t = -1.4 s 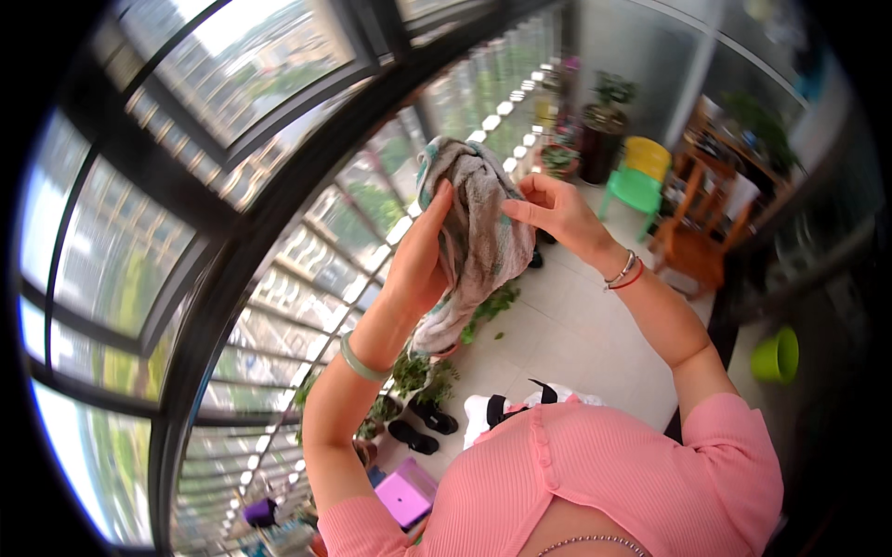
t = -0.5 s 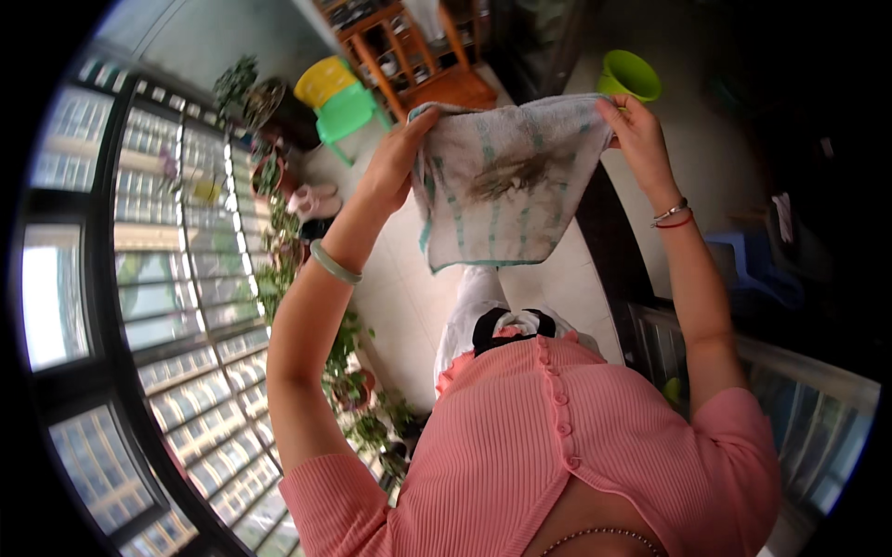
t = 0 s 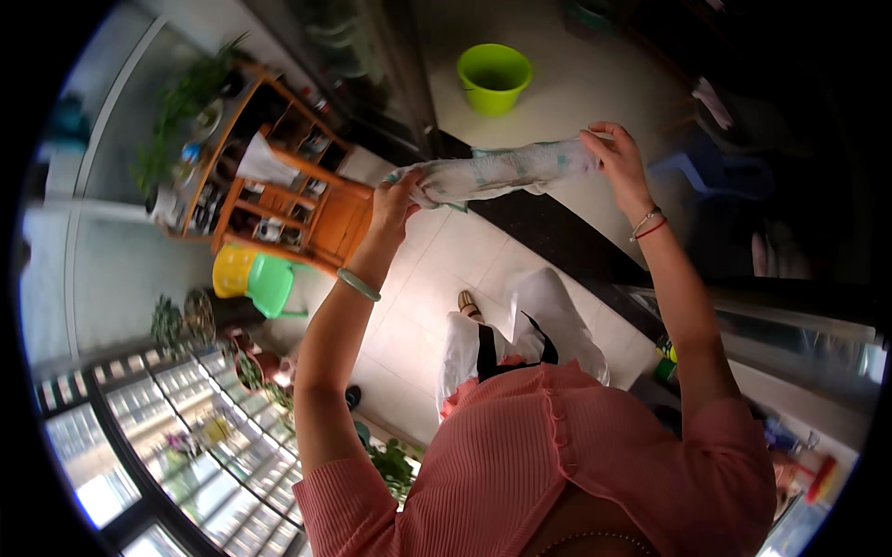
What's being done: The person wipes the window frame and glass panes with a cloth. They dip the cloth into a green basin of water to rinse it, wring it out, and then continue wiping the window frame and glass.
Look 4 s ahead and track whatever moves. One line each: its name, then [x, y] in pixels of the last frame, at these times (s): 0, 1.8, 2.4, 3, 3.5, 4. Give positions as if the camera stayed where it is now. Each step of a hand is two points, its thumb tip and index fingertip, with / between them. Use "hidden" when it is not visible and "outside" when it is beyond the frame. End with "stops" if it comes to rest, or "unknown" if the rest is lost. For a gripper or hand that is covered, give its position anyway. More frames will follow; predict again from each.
white cloth with green stripes: [499, 171] [489, 87] [498, 103] [495, 73] [508, 97] [502, 105]
left hand: [418, 168]/[426, 177] [487, 91]/[474, 104] [489, 101]/[485, 112] [485, 79]/[491, 78] [489, 101]/[494, 103] [481, 100]/[479, 110]
right hand: [584, 134]/[586, 132] [509, 81]/[499, 72] [504, 104]/[501, 102] [489, 81]/[492, 76] [493, 91]/[495, 92] [503, 103]/[502, 104]

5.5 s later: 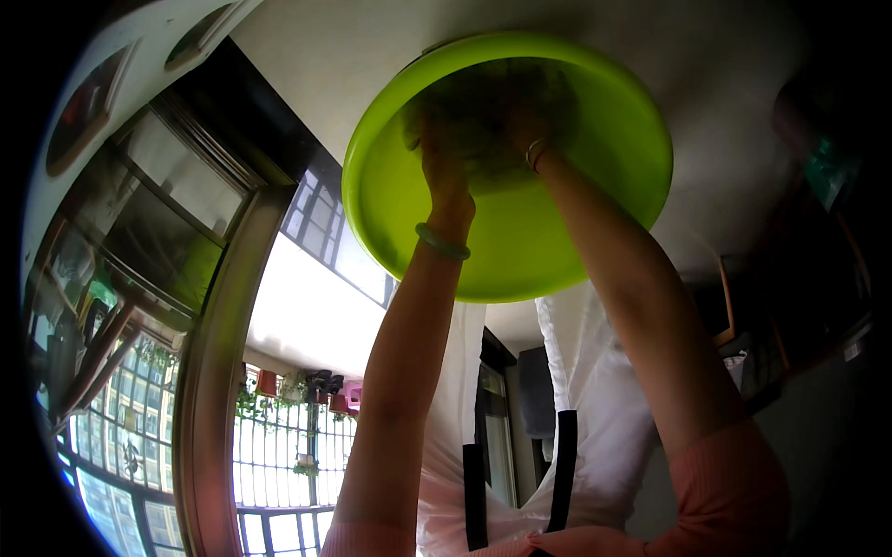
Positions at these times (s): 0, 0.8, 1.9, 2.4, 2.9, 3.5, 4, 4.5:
white cloth with green stripes: [484, 128] [479, 144] [471, 194] [478, 182] [479, 118] [511, 199] [496, 218] [520, 226]
left hand: [440, 123]/[426, 108] [441, 166]/[467, 141] [440, 132]/[470, 123] [428, 148]/[444, 136] [465, 148]/[420, 131] [500, 235]/[486, 200] [536, 242]/[461, 191] [481, 239]/[482, 191]
right hand: [489, 106]/[487, 101] [420, 191]/[438, 182] [441, 290]/[463, 257] [457, 129]/[470, 123] [497, 122]/[515, 115] [565, 187]/[562, 155] [507, 175]/[499, 158] [549, 172]/[510, 160]

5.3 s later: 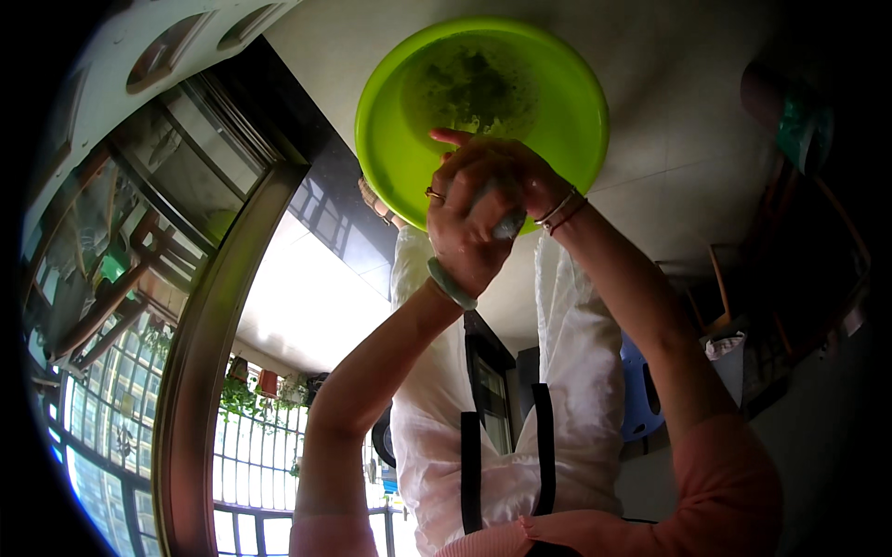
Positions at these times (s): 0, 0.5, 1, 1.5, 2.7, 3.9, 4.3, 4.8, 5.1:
white cloth with green stripes: [505, 216] [483, 217] [485, 197] [487, 156] [450, 523] outside outside [323, 543] [320, 540]
left hand: [510, 203]/[516, 188] [517, 285]/[525, 282] [516, 255]/[520, 251] [456, 138]/[454, 139] [459, 502]/[411, 465] outside outside/[326, 550] [325, 543]/[316, 536] [323, 548]/[321, 545]
right hand: [485, 137]/[447, 157] [445, 202]/[426, 214] [444, 168]/[438, 178] [521, 104]/[499, 115] outside/[467, 532] outside outside [327, 552]/[323, 548] [314, 542]/[309, 539]

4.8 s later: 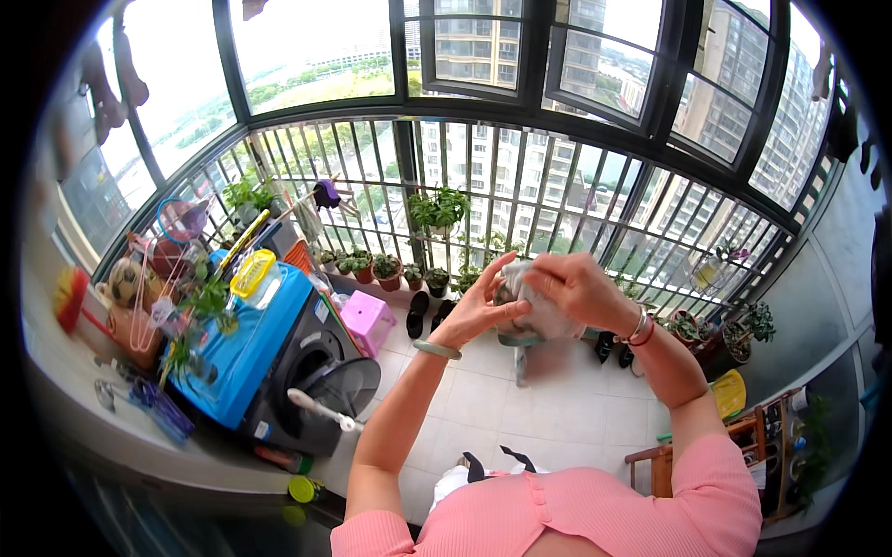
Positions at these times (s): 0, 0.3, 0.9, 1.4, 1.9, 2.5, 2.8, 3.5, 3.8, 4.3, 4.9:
white cloth with green stripes: [537, 309] [491, 216] [476, 142] [436, 90] [461, 52] [489, 8] [483, 13] [494, 0] outside outside outside
left hand: [527, 305]/[516, 256] [469, 168]/[469, 170] [420, 165]/[432, 130] [421, 67]/[433, 42] [438, 34]/[432, 33] outside [482, 13]/[488, 3] [492, 1]/outside outside outside [484, 1]/outside
right hand: [529, 280]/[535, 282] [510, 207]/[508, 192] [500, 106]/[492, 94] [513, 49]/[504, 55] [499, 19]/[493, 23] outside [499, 11]/outside [509, 9]/outside outside outside outside

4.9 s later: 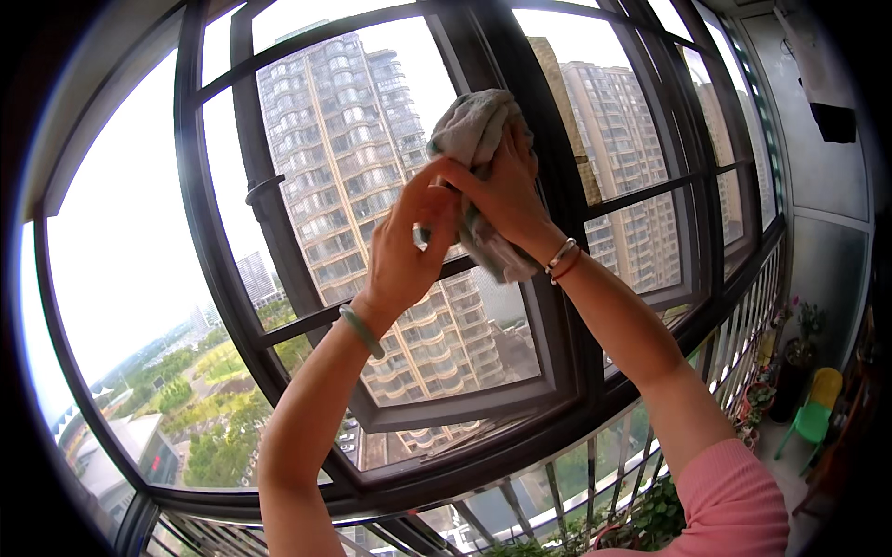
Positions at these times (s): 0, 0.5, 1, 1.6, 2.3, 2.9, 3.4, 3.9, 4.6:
white cloth with green stripes: [478, 167] [462, 106] [470, 96] [449, 65] [377, 77] [414, 78] [455, 181] [340, 121] [272, 171]
left hand: [446, 215]/[446, 166] [461, 282]/[451, 232] [443, 278]/[461, 238] [441, 280]/[463, 240] unknown
right hand: [436, 169]/[486, 114] [431, 109]/[454, 61] [448, 97]/[461, 67] [416, 53]/[438, 52] [356, 67]/[361, 50] [401, 66]/[411, 57] [459, 195]/[452, 152] [328, 131]/[324, 98] [281, 175]/[255, 168]

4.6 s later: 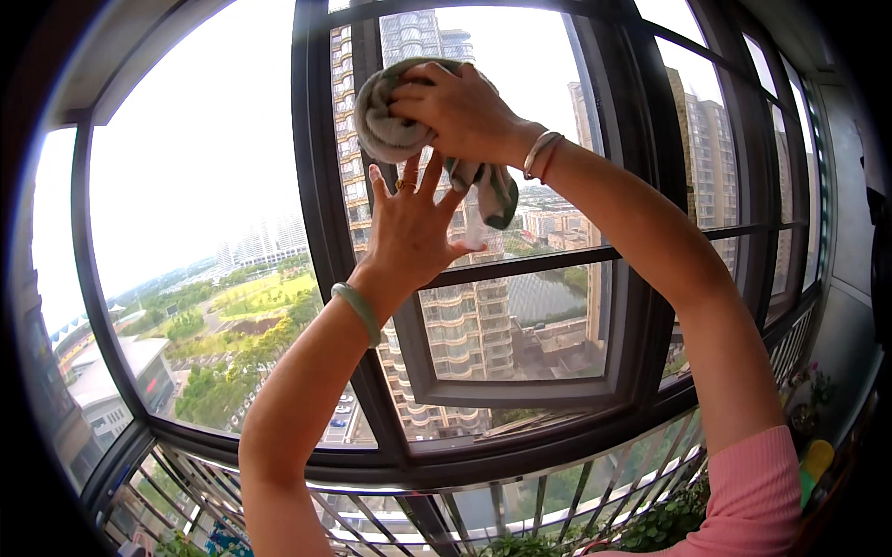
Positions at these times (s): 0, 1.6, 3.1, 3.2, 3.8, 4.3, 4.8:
white cloth with green stripes: [415, 118] [382, 118] [396, 120] [396, 213] [406, 262] [400, 227] [423, 138]
left hand: [479, 241]/[460, 181] [353, 166]/[311, 95] [359, 163]/[328, 104] [339, 164]/[317, 106] unknown
right hand: [424, 126]/[397, 110] [379, 120]/[360, 96] [380, 126]/[374, 106] [401, 224]/[386, 209] [407, 261]/[394, 254] [401, 239]/[385, 227] [423, 135]/[411, 118]

